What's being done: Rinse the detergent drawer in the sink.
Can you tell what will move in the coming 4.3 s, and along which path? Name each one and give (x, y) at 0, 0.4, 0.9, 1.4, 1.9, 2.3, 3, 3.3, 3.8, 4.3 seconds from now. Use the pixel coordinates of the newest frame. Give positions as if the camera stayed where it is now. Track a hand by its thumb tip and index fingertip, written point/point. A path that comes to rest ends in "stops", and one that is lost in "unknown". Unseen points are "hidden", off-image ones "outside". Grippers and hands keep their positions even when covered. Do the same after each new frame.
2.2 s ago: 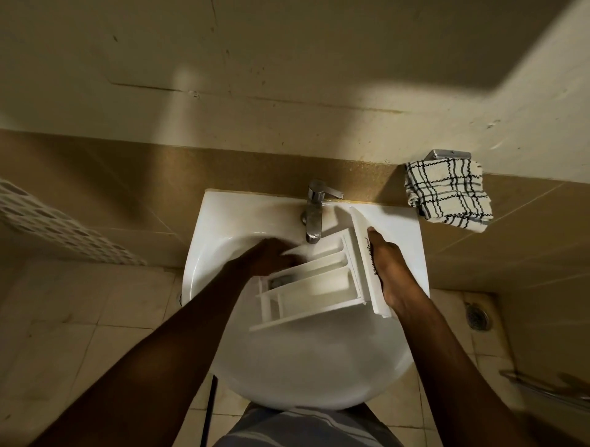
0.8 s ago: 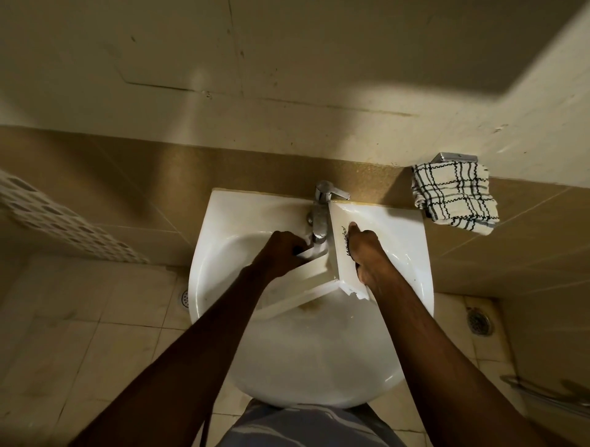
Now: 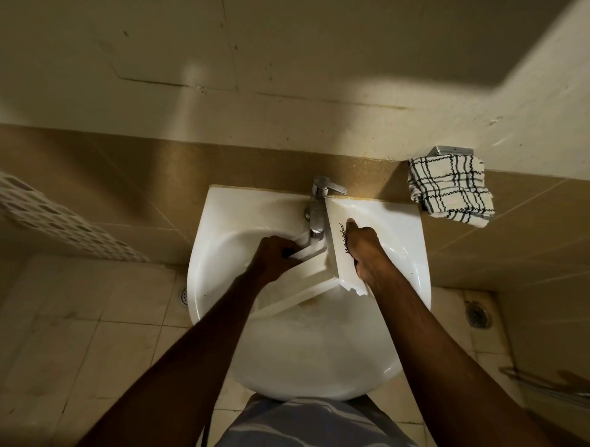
white plastic detergent drawer: (310, 271) (313, 271) (312, 271) (310, 271) (309, 270) (310, 272) (330, 279) (320, 275) (318, 276) (323, 274)
left hand: (302, 261)/(297, 250) (317, 255)/(308, 246) (311, 257)/(304, 247) (298, 264)/(294, 253) (302, 263)/(296, 255) (303, 267)/(296, 258) (318, 258)/(301, 264) (327, 251)/(310, 258) (321, 249)/(307, 260) (309, 255)/(304, 254)
right hand: (352, 216)/(346, 230) (352, 218)/(346, 232) (355, 218)/(348, 231) (354, 218)/(348, 231) (353, 219)/(345, 232) (354, 218)/(343, 233) (386, 237)/(368, 252) (374, 233)/(357, 246) (373, 231)/(357, 246) (380, 229)/(361, 245)

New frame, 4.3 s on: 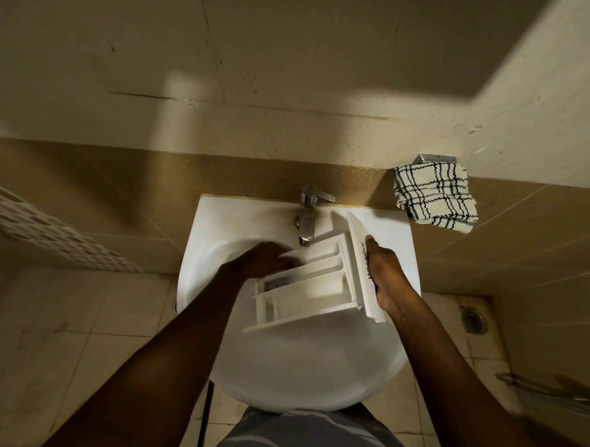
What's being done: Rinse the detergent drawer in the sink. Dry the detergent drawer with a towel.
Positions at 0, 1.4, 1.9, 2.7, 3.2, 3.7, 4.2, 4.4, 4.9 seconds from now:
white plastic detergent drawer: (313, 281) (332, 277) (322, 282) (330, 293) (323, 307) (329, 299) (320, 295) (316, 298) (292, 293)
black and white checked towel: (435, 195) (435, 195) (435, 195) (435, 195) (435, 195) (435, 191) (420, 187) (432, 172) (398, 247)
left hand: (300, 262)/(296, 262) (330, 241)/(331, 230) (298, 257)/(298, 245) (232, 268)/(248, 260) (352, 303)/(324, 306) (354, 287)/(331, 291) (345, 281)/(320, 284) (343, 283)/(316, 288) (310, 272)/(287, 297)
right hand: (368, 236)/(351, 252) (383, 235)/(366, 260) (335, 246)/(337, 272) (394, 266)/(390, 271) (377, 272)/(371, 275) (392, 218)/(420, 168) (423, 213)/(408, 185) (436, 184)/(438, 163) (407, 247)/(391, 227)

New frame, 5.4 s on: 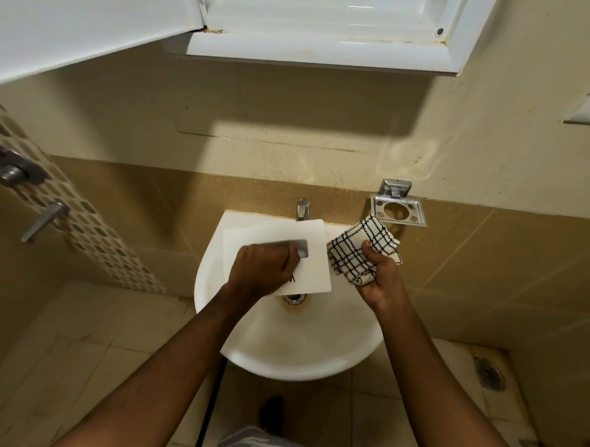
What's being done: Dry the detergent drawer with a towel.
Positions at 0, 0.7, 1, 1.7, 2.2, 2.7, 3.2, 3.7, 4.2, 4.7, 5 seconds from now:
white plastic detergent drawer: (278, 261) (278, 263) (285, 265) (278, 262) (297, 282) (301, 298) (305, 297) (305, 300) (303, 297) stops
black and white checked towel: (362, 249) (364, 256) (366, 259) (362, 253) (338, 253) (316, 288) (287, 269) (294, 273) (327, 284) (285, 264) (340, 274)
left hand: (292, 245)/(278, 264) (293, 248)/(279, 269) (298, 248)/(283, 269) (264, 225)/(259, 255) (257, 244)/(270, 262) (262, 260)/(278, 275) (260, 254)/(274, 282) (260, 259)/(274, 283) (259, 261)/(269, 285) (261, 260)/(274, 280) (261, 256)/(271, 285)
right hand: (359, 244)/(357, 236) (360, 253)/(359, 245) (359, 257)/(358, 248) (357, 250)/(359, 240) (332, 257)/(336, 246) (312, 288)/(315, 283) (286, 272)/(282, 280) (303, 265)/(305, 260) (329, 278)/(326, 267) (284, 275)/(289, 257) (338, 280)/(345, 268)

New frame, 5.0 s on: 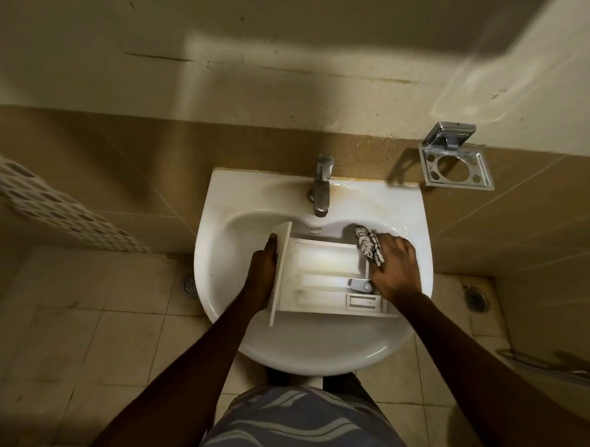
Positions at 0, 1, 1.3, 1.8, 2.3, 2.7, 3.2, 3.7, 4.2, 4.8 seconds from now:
black and white checked towel: (370, 245) (356, 234) (313, 240) (320, 288) (313, 274) (324, 251) (321, 287) (311, 281) (313, 281) (317, 282)
right hand: (371, 256)/(375, 238) (367, 225)/(360, 227) (315, 258)/(320, 222) (331, 311)/(308, 284) (302, 297)/(287, 275) (328, 276)/(323, 238) (329, 310)/(302, 282) (293, 309)/(282, 291) (315, 314)/(287, 299) (324, 322)/(310, 285)

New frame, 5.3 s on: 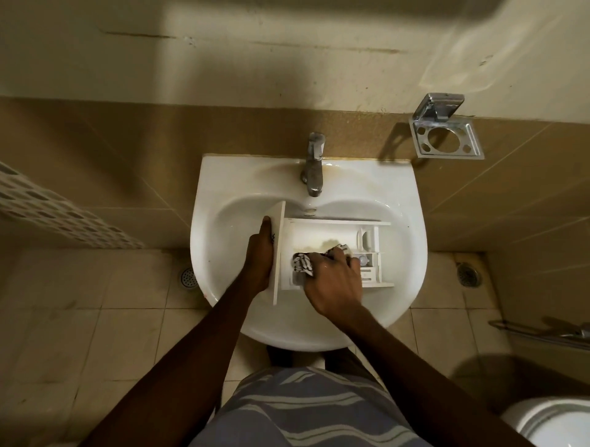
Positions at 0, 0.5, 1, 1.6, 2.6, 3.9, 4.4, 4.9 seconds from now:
white plastic detergent drawer: (326, 253) (327, 254) (326, 255) (326, 254) (319, 258) (316, 242) (318, 243) (321, 253)
black and white checked towel: (306, 263) (315, 257) (329, 256) (323, 279) (374, 203) (375, 211) (373, 232) (338, 238)
left hand: (266, 219)/(286, 235) (266, 219)/(286, 237) (266, 220)/(287, 238) (265, 219)/(286, 235) (266, 218)/(289, 232) (281, 194)/(292, 220) (255, 226)/(265, 238) (262, 218)/(285, 235)
right hand: (301, 268)/(311, 261) (312, 261)/(311, 257) (327, 253)/(317, 251) (319, 286)/(323, 282) (371, 210)/(366, 193) (365, 207)/(366, 223) (365, 244)/(379, 230) (336, 265)/(331, 225)

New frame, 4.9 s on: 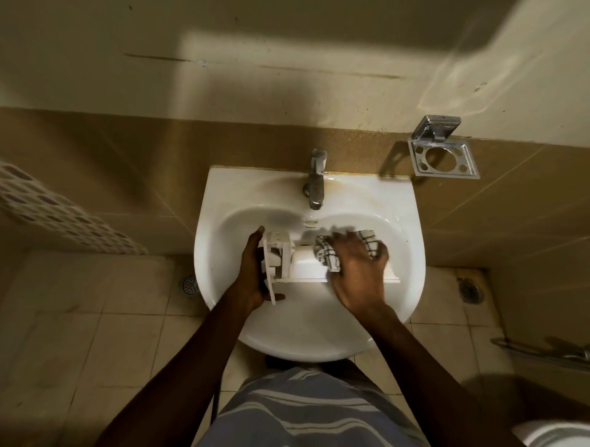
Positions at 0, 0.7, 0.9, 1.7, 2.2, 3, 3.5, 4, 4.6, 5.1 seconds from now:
black and white checked towel: (337, 250) (303, 265) (321, 273) (302, 267) (302, 261) (328, 234) (339, 233) (310, 230) (274, 241) (276, 239)
left hand: (265, 229)/(286, 245) (274, 255)/(284, 257) (273, 256)/(282, 258) (273, 257)/(284, 260) (274, 259)/(284, 260) (272, 258)/(275, 262) (275, 257)/(276, 260) (256, 249)/(277, 258) (263, 255)/(278, 258) (266, 258)/(278, 260)
right hand: (335, 277)/(331, 238) (299, 271)/(305, 244) (319, 285)/(321, 256) (298, 276)/(303, 253) (297, 268)/(301, 247) (322, 238)/(326, 238) (334, 231)/(341, 236) (305, 228)/(297, 238) (268, 246)/(274, 224) (269, 242)/(276, 225)

